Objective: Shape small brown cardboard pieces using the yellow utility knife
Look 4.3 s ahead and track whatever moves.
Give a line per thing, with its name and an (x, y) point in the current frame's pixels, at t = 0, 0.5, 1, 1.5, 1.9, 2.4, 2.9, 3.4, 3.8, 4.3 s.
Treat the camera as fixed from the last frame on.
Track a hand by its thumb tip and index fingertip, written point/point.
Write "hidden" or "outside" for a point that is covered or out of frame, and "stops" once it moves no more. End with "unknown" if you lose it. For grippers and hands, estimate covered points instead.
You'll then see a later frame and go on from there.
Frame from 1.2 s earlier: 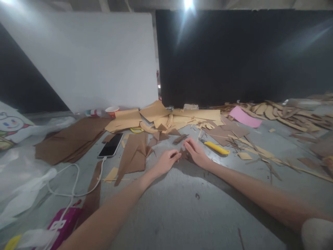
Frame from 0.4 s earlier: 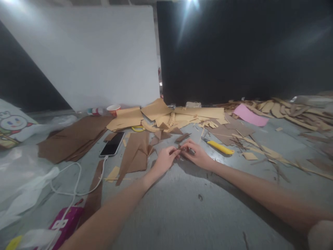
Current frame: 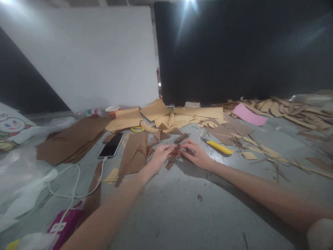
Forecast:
small brown cardboard piece: (176, 151) (177, 150) (180, 151) (180, 151) (180, 150) (181, 150) (180, 150) (181, 150) (180, 151) (170, 147)
left hand: (177, 145)/(179, 150) (177, 146)/(177, 152) (181, 150)/(181, 156) (183, 153)/(181, 161) (182, 153)/(180, 160) (182, 153)/(180, 159) (181, 152)/(179, 160) (181, 150)/(178, 160) (181, 151)/(179, 159) (172, 147)/(174, 144)
right hand: (182, 151)/(178, 149) (184, 148)/(182, 150) (181, 150)/(186, 156) (182, 149)/(184, 155) (183, 149)/(182, 152) (182, 149)/(184, 154) (182, 149)/(184, 154) (182, 151)/(185, 155) (181, 154)/(184, 156) (184, 144)/(181, 143)

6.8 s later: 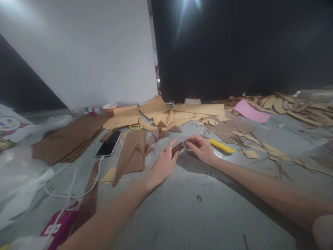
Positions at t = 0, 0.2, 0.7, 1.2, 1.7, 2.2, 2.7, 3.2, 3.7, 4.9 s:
left hand: (178, 152)/(178, 141) (178, 152)/(177, 141) (178, 153)/(178, 142) (178, 153)/(178, 142) (178, 154)/(179, 142) (178, 153)/(179, 142) (179, 152)/(180, 141) (179, 152)/(182, 146) (178, 149)/(177, 146) (179, 153)/(180, 151)
right hand: (187, 143)/(186, 143) (187, 142)/(186, 142) (186, 145)/(182, 145) (185, 145)/(183, 144) (186, 147)/(179, 145) (185, 147)/(181, 144) (186, 148)/(179, 144) (184, 148)/(181, 142) (184, 148)/(181, 146) (183, 147)/(182, 150)

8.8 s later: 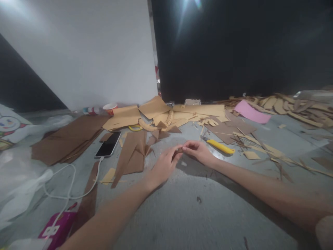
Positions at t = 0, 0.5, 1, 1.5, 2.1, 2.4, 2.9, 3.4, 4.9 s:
narrow folded brown cardboard strip: (180, 150) (180, 151) (180, 151) (178, 150) (178, 151) (177, 150) (176, 151) (177, 152) (157, 147)
left hand: (181, 154)/(183, 147) (181, 154)/(184, 148) (181, 154)/(184, 148) (180, 152)/(180, 146) (180, 152)/(179, 146) (179, 151)/(177, 146) (179, 152)/(177, 146) (180, 153)/(179, 148) (172, 153)/(174, 143)
right hand: (183, 148)/(183, 151) (183, 148)/(183, 152) (183, 151)/(182, 154) (183, 151)/(183, 154) (183, 151)/(182, 153) (183, 153)/(179, 152) (182, 154)/(179, 154) (182, 153)/(182, 156) (177, 132)/(178, 133)

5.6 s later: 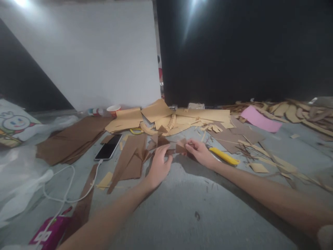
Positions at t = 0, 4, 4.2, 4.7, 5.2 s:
narrow folded brown cardboard strip: (169, 152) (158, 148) stops
triangular brown cardboard piece: (181, 147) (178, 151) (179, 150) (178, 157) (180, 147)
left hand: (170, 153)/(173, 146) outside (190, 169)/(191, 173) (173, 153)/(174, 156) (171, 153)/(166, 146)
right hand: (185, 144)/(185, 149) (181, 150)/(187, 155) (182, 148)/(187, 153) (181, 153)/(184, 160) (184, 145)/(186, 133)

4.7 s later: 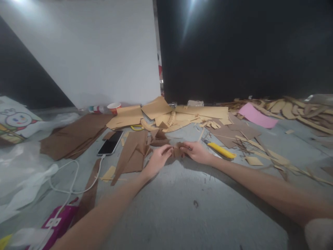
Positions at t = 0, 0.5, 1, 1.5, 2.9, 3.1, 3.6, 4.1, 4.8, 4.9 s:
triangular brown cardboard piece: (177, 151) (180, 142) (178, 151) (177, 151) (178, 152) (178, 152) (179, 155) (178, 153) (175, 148) (176, 150)
left hand: (173, 148)/(174, 151) (171, 148)/(166, 141) (174, 149)/(172, 158) (176, 149)/(174, 149) (177, 150)/(176, 155) (177, 149)/(176, 157) (177, 150)/(178, 158) (181, 156)/(183, 151) (176, 150)/(178, 157) (175, 148)/(178, 155)
right hand: (180, 147)/(184, 155) (184, 140)/(186, 129) (184, 143)/(178, 147) (180, 149)/(178, 149) (179, 147)/(179, 151) (176, 151)/(181, 157) (179, 149)/(185, 160) (180, 147)/(185, 159) (179, 149)/(181, 147) (179, 149)/(181, 150)

